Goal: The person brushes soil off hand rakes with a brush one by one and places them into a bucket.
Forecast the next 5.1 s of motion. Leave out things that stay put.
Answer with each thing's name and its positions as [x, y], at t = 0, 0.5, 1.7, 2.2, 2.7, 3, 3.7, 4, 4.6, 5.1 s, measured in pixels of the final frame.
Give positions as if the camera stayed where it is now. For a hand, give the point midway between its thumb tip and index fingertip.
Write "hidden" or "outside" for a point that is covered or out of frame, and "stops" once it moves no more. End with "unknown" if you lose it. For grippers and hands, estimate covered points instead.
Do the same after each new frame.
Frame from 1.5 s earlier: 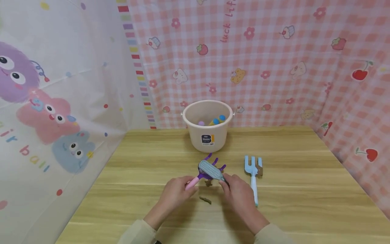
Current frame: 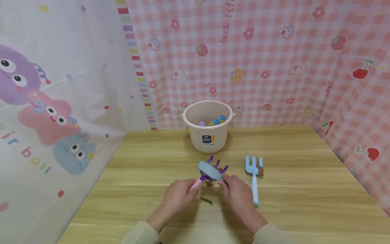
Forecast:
purple hand rake with pink handle: [203, 178] [204, 180] [199, 177] [199, 177] [198, 175] [197, 175] [194, 174] [198, 175] [198, 177] [195, 174]
gray-blue brush: [213, 173] [217, 172] [215, 174] [218, 169] [218, 171] [220, 167] [225, 170] [211, 170] [216, 167] [227, 164]
left hand: [197, 183] [198, 184] [195, 184] [194, 184] [193, 183] [192, 183] [189, 183] [192, 183] [193, 185] [190, 180]
right hand: [217, 175] [221, 174] [219, 177] [222, 174] [222, 175] [222, 172] [228, 174] [216, 173] [219, 172] [229, 170]

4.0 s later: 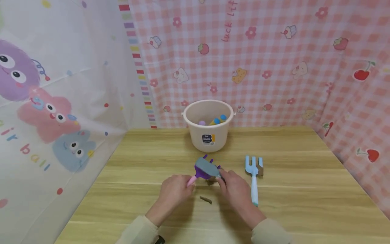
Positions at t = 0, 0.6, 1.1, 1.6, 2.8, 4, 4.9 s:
purple hand rake with pink handle: [198, 175] [198, 176] [195, 173] [185, 145] [201, 119] hidden hidden
gray-blue brush: [211, 169] [216, 167] [227, 164] [230, 166] [232, 168] [261, 154] [284, 157]
left hand: [192, 183] [193, 185] [190, 179] [181, 150] [193, 122] [230, 173] [253, 188]
right hand: [217, 172] [219, 172] [229, 170] [233, 173] [235, 173] [262, 160] [282, 163]

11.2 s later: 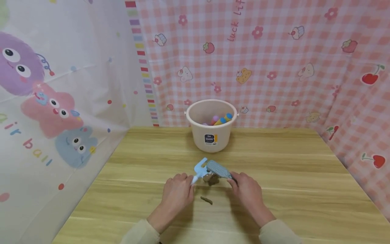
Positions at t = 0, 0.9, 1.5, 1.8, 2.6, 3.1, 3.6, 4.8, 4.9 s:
gray-blue brush: [222, 171] [229, 167] [225, 170] [216, 174] stops

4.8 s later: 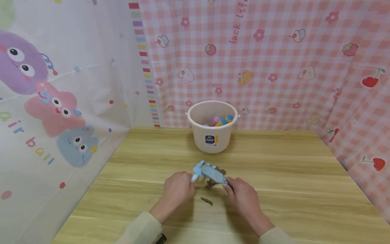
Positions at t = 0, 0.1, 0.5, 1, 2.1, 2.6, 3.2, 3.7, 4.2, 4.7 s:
gray-blue brush: [217, 176] [217, 175] [220, 174] [219, 173] [221, 173] [223, 173] [221, 173] [220, 173] [224, 171] [219, 172]

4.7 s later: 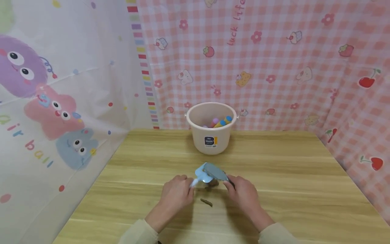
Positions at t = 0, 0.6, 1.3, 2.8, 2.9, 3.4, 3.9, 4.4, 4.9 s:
light blue hand rake: [197, 179] [196, 178] [198, 180] [197, 180] [197, 180] [197, 180] [195, 178] [191, 111] [208, 117]
gray-blue brush: [218, 174] [227, 167] [222, 170] [221, 173] [221, 173] [216, 173] [232, 162] [249, 159] [258, 165]
left hand: [190, 186] [189, 185] [192, 185] [193, 185] [193, 185] [194, 185] [192, 182] [188, 121] [200, 115]
right hand: [224, 177] [230, 172] [225, 174] [224, 176] [227, 175] [220, 176] [236, 167] [250, 165] [258, 171]

